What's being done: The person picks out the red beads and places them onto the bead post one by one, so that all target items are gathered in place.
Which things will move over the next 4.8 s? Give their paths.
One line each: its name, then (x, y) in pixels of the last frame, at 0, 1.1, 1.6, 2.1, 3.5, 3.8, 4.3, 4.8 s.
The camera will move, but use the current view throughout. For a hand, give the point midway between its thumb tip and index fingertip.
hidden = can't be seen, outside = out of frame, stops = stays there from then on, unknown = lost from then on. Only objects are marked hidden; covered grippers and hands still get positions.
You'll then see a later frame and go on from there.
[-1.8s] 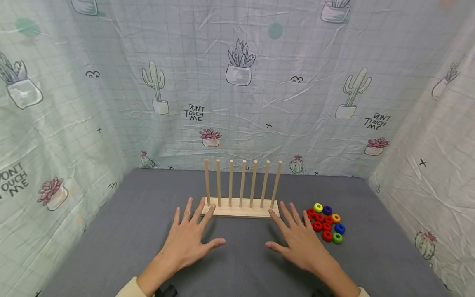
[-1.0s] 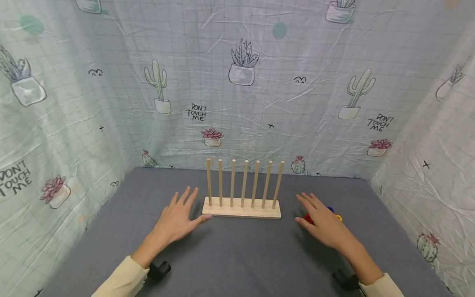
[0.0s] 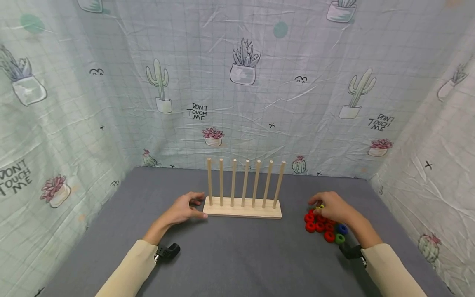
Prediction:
red bead: (312, 212) (312, 209) (308, 202) (298, 195) (276, 172) (267, 167) (252, 157) (239, 153)
right hand: (311, 210) (310, 212) (305, 204) (296, 197) (273, 175) (264, 170) (248, 161) (235, 156)

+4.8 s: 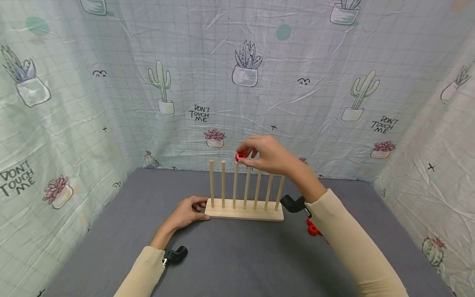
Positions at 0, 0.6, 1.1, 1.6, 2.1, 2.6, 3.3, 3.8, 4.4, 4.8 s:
red bead: (240, 156) (224, 157) (215, 155) (211, 157) (210, 157) (210, 159) (210, 160) (211, 160) (210, 161) (212, 205)
right hand: (237, 159) (220, 159) (210, 157) stops

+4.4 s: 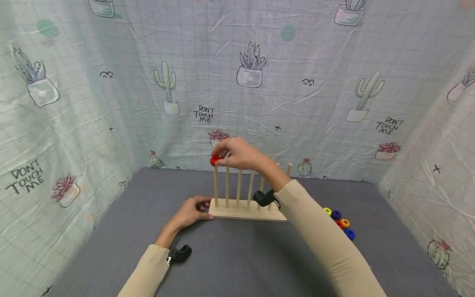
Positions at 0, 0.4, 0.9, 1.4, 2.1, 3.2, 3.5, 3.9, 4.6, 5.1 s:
red bead: (215, 161) (216, 205) stops
right hand: (212, 161) (212, 160) (219, 158) (235, 172) (250, 191) (273, 210) (286, 212) (298, 214) (318, 216) (314, 221)

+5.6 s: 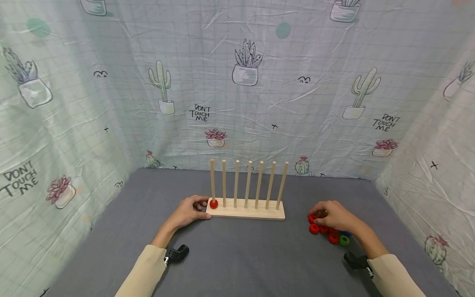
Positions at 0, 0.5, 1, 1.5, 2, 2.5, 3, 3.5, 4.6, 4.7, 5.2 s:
red bead: (312, 219) (312, 216) (309, 211) (302, 206) (296, 204) (289, 202) (281, 200) (273, 199) (263, 189) (262, 189) (256, 186)
right hand: (311, 220) (310, 218) (306, 212) (299, 207) (293, 206) (287, 205) (278, 203) (270, 201) (259, 192) (258, 192) (253, 189)

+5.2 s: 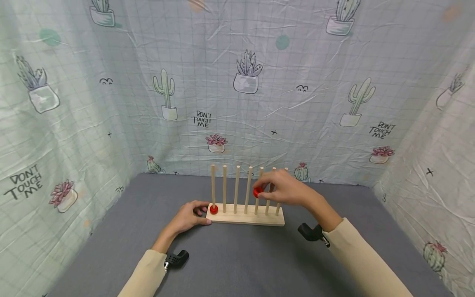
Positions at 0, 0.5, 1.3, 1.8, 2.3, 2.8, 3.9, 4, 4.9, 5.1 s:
red bead: (258, 192) (252, 189) (241, 183) (235, 179) (229, 172) (222, 164) (215, 161) stops
right hand: (255, 195) (249, 191) (237, 185) (231, 181) (225, 173) (219, 165) (212, 161) stops

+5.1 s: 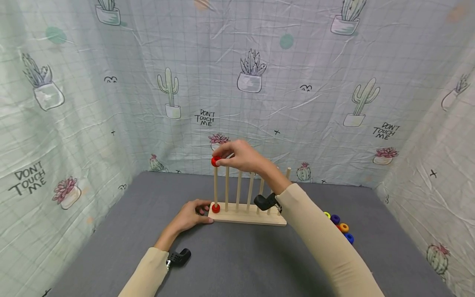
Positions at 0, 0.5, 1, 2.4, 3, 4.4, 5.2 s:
red bead: (216, 161) (215, 162) (215, 162) (215, 164) (216, 204) stops
right hand: (213, 160) (213, 161) (213, 162) (212, 164) (215, 162) (251, 201) (276, 219)

